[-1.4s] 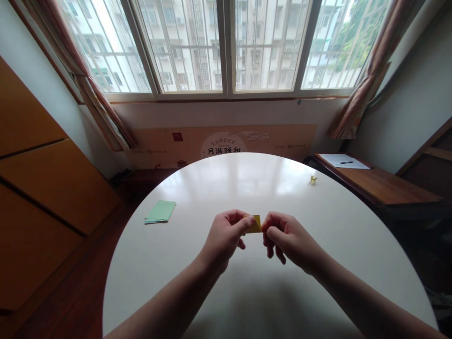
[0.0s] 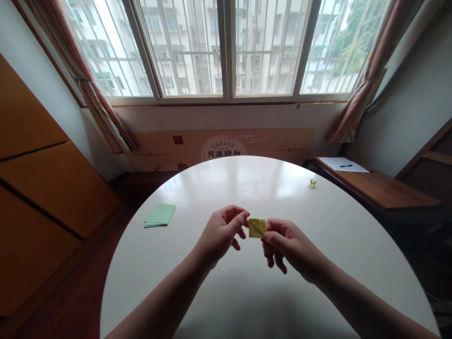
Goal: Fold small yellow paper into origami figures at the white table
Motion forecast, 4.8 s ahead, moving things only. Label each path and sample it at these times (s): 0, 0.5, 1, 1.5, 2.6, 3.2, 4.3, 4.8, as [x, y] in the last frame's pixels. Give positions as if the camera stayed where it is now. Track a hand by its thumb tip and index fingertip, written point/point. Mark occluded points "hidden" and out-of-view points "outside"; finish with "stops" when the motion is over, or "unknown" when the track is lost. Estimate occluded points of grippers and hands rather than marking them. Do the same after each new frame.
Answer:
left hand: [251, 215]/[250, 220] [253, 226]/[262, 229] [258, 232]/[260, 223] [257, 230]/[261, 229] [258, 232]/[256, 227] [262, 231]/[256, 227] [265, 233]/[255, 230] [268, 235]/[256, 232]
right hand: [262, 238]/[268, 244] [265, 239]/[269, 243] [264, 225]/[271, 237] [264, 225]/[274, 238] [259, 232]/[262, 240] [261, 230]/[261, 247] [260, 233]/[254, 241] [261, 235]/[255, 244]

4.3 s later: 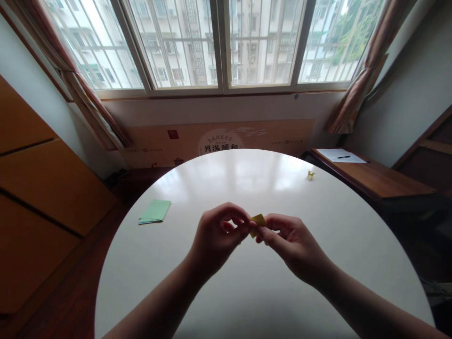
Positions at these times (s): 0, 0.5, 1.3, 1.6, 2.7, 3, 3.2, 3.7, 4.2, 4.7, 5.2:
left hand: [259, 228]/[249, 225] [262, 230]/[250, 226] [262, 229]/[252, 228] [262, 233]/[253, 230] [263, 233]/[259, 243] [262, 231]/[257, 242] [262, 229]/[261, 242] [265, 230]/[265, 243] [259, 233]/[257, 247] [256, 226]/[253, 214] [256, 226]/[255, 216]
right hand: [254, 228]/[248, 236] [255, 230]/[249, 240] [258, 228]/[251, 242] [256, 228]/[255, 233] [259, 222]/[266, 232] [261, 221]/[266, 230] [261, 218]/[269, 229] [263, 218]/[268, 227] [258, 223]/[258, 230] [260, 223]/[260, 223] [260, 224]/[257, 224]

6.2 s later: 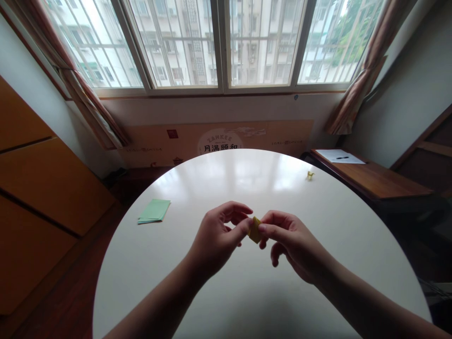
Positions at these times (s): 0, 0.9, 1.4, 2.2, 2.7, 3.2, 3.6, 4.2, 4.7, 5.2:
small yellow folded origami paper: [256, 230] [256, 240] [255, 244] [262, 244] [254, 220] [259, 218] [254, 220] [255, 224] stops
left hand: [253, 222]/[254, 217] [259, 231]/[253, 236] [258, 236]/[251, 241] [262, 236]/[260, 242] [251, 216]/[249, 223] [259, 227]/[259, 228] [256, 223]/[250, 236] [257, 224]/[248, 232] [259, 222]/[250, 234] [258, 221]/[254, 231]
right hand: [256, 228]/[260, 235] [256, 230]/[258, 234] [253, 233]/[256, 238] [260, 235]/[263, 237] [251, 231]/[249, 230] [260, 221]/[259, 223] [258, 222]/[251, 226] [257, 226]/[253, 232] stops

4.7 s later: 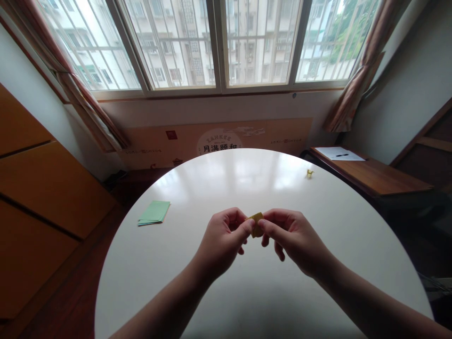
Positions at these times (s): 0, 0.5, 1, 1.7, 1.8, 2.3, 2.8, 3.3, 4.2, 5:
left hand: [258, 222]/[249, 233] [257, 220]/[253, 230] [257, 222]/[254, 230] [255, 225]/[252, 232] [254, 224]/[252, 231] [257, 226]/[255, 237] [258, 233]/[256, 241] [257, 232]/[254, 239] [251, 231]/[249, 237] [243, 222]/[248, 219]
right hand: [257, 223]/[253, 229] [258, 222]/[253, 229] [256, 221]/[255, 229] [254, 227]/[255, 234] [254, 225]/[257, 233] [256, 221]/[259, 229] [258, 221]/[260, 229] [258, 220]/[260, 229] [253, 227]/[259, 237] [263, 212]/[266, 222]

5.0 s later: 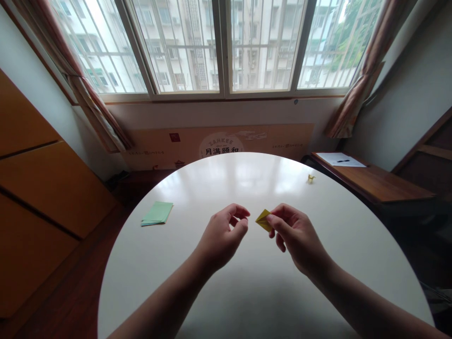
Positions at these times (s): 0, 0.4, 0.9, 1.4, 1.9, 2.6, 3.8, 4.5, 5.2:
small yellow folded origami paper: [264, 220] [263, 227] [255, 212] [257, 225] [257, 226] stops
left hand: [247, 224]/[251, 221] [265, 229]/[261, 239] [258, 218]/[258, 227] [257, 220]/[255, 223] [259, 223]/[253, 232] [257, 227]/[258, 224] [263, 226]/[259, 229] [261, 221]/[259, 228] [262, 222]/[261, 230]
right hand: [266, 215]/[269, 225] [260, 219]/[262, 228] [262, 215]/[258, 218] [258, 224]/[259, 232] [257, 225]/[265, 234] [256, 228]/[255, 232] [261, 225]/[257, 229] [263, 222]/[260, 228] [261, 225]/[262, 232]

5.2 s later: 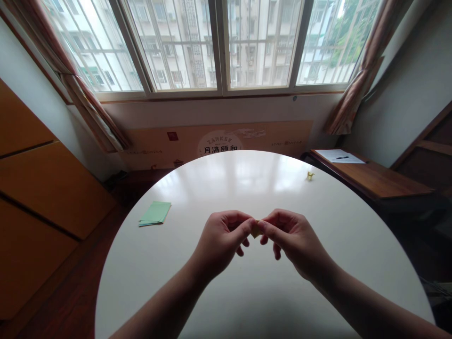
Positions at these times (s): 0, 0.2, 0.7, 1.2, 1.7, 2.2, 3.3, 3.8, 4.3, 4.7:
left hand: [259, 222]/[259, 230] [257, 220]/[259, 230] [258, 222]/[258, 229] [260, 225]/[259, 233] [257, 223]/[255, 230] [256, 226]/[255, 233] [257, 229]/[257, 235] [252, 221]/[252, 227] [250, 221]/[252, 216] [250, 223]/[253, 222]
right hand: [258, 225]/[260, 232] [258, 226]/[258, 232] [260, 223]/[258, 229] [259, 223]/[261, 231] [260, 222]/[264, 232] [257, 228]/[259, 233] [255, 228]/[255, 235] [256, 220]/[254, 224] stops

